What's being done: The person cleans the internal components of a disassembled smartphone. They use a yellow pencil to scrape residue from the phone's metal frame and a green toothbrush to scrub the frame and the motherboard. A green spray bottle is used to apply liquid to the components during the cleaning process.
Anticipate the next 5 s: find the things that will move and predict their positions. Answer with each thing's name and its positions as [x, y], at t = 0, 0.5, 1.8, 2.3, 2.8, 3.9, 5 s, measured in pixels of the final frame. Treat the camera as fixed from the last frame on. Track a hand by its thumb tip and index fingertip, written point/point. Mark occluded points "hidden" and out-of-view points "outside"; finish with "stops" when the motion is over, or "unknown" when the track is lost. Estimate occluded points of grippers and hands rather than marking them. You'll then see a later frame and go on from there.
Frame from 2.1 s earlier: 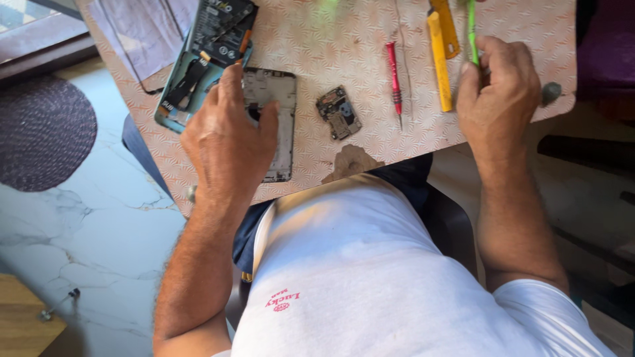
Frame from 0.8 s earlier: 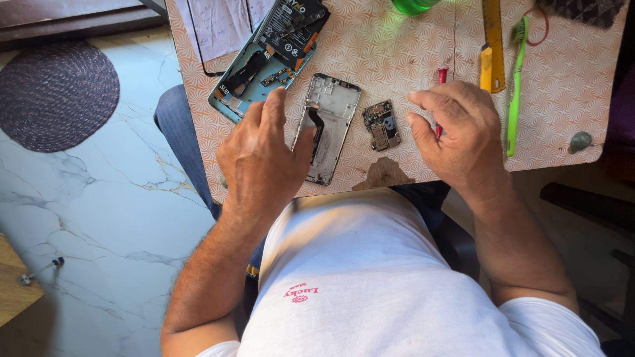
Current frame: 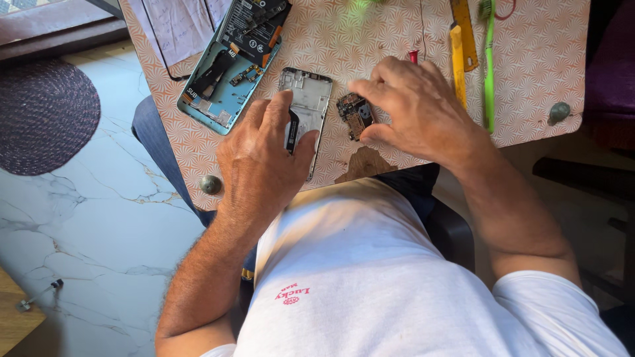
phone motherboard: [354, 115] [355, 114] [371, 104] [376, 99] [362, 112] [360, 87] [340, 93]
left hand: [314, 136]/[285, 93] [323, 132]/[299, 86] [354, 136]/[335, 83] [369, 126]/[357, 67] [360, 125]/[349, 92] [329, 86]/[328, 77] [253, 52]/[372, 53]
right hand: [362, 145]/[354, 86] [353, 136]/[357, 92] unknown

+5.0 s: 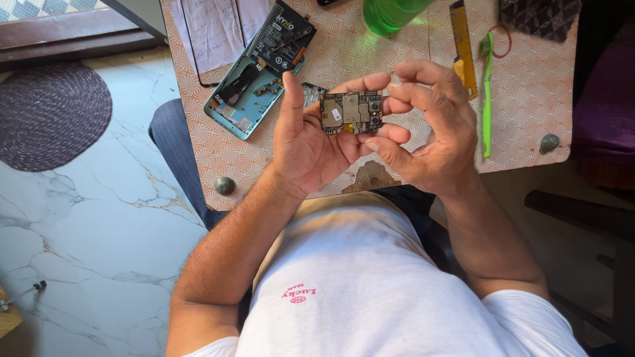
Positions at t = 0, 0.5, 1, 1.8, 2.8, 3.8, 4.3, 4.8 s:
phone motherboard: [351, 112] [352, 114] [353, 119] [348, 118] [328, 104] [334, 115] [345, 112] [346, 114]
green spray bottle: [391, 13] [391, 13] [391, 13] [391, 13] [391, 13] [451, 202] [435, 162] [420, 164]
left hand: [280, 72]/[380, 82] [286, 73]/[382, 84] [315, 84]/[383, 88] [313, 83]/[380, 84] [282, 77]/[359, 64] [281, 76]/[366, 70] [295, 74]/[381, 65] [299, 76]/[380, 66]
right hand: [359, 143]/[393, 91] [357, 145]/[390, 93] [363, 143]/[395, 93] [441, 104]/[446, 57] [442, 12]/outside [502, 208]/[470, 75] [403, 177]/[452, 119] [395, 176]/[415, 119]

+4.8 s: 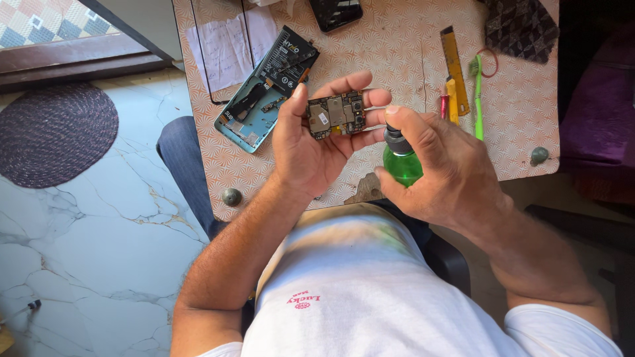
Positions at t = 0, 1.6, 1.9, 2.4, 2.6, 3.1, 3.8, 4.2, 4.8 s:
phone motherboard: [336, 115] [333, 117] [333, 117] [325, 113] [311, 110] [335, 112] [323, 112] [330, 115] [327, 117]
green spray bottle: [402, 162] [414, 143] [413, 140] hidden hidden hidden hidden hidden hidden
green toothbrush: [478, 107] [478, 107] [478, 107] [478, 107] [478, 107] [478, 107] [372, 141] [367, 146] [364, 142]
left hand: [296, 83]/[364, 76] [299, 88]/[359, 81] [300, 88]/[360, 82] [295, 88]/[347, 80] [286, 86]/[334, 77] [307, 83]/[355, 88] [274, 81]/[344, 83] [279, 85]/[352, 85] [262, 82]/[353, 84]
right hand: [380, 169]/[392, 110] [389, 149]/[413, 83] [389, 145]/[416, 80] unknown

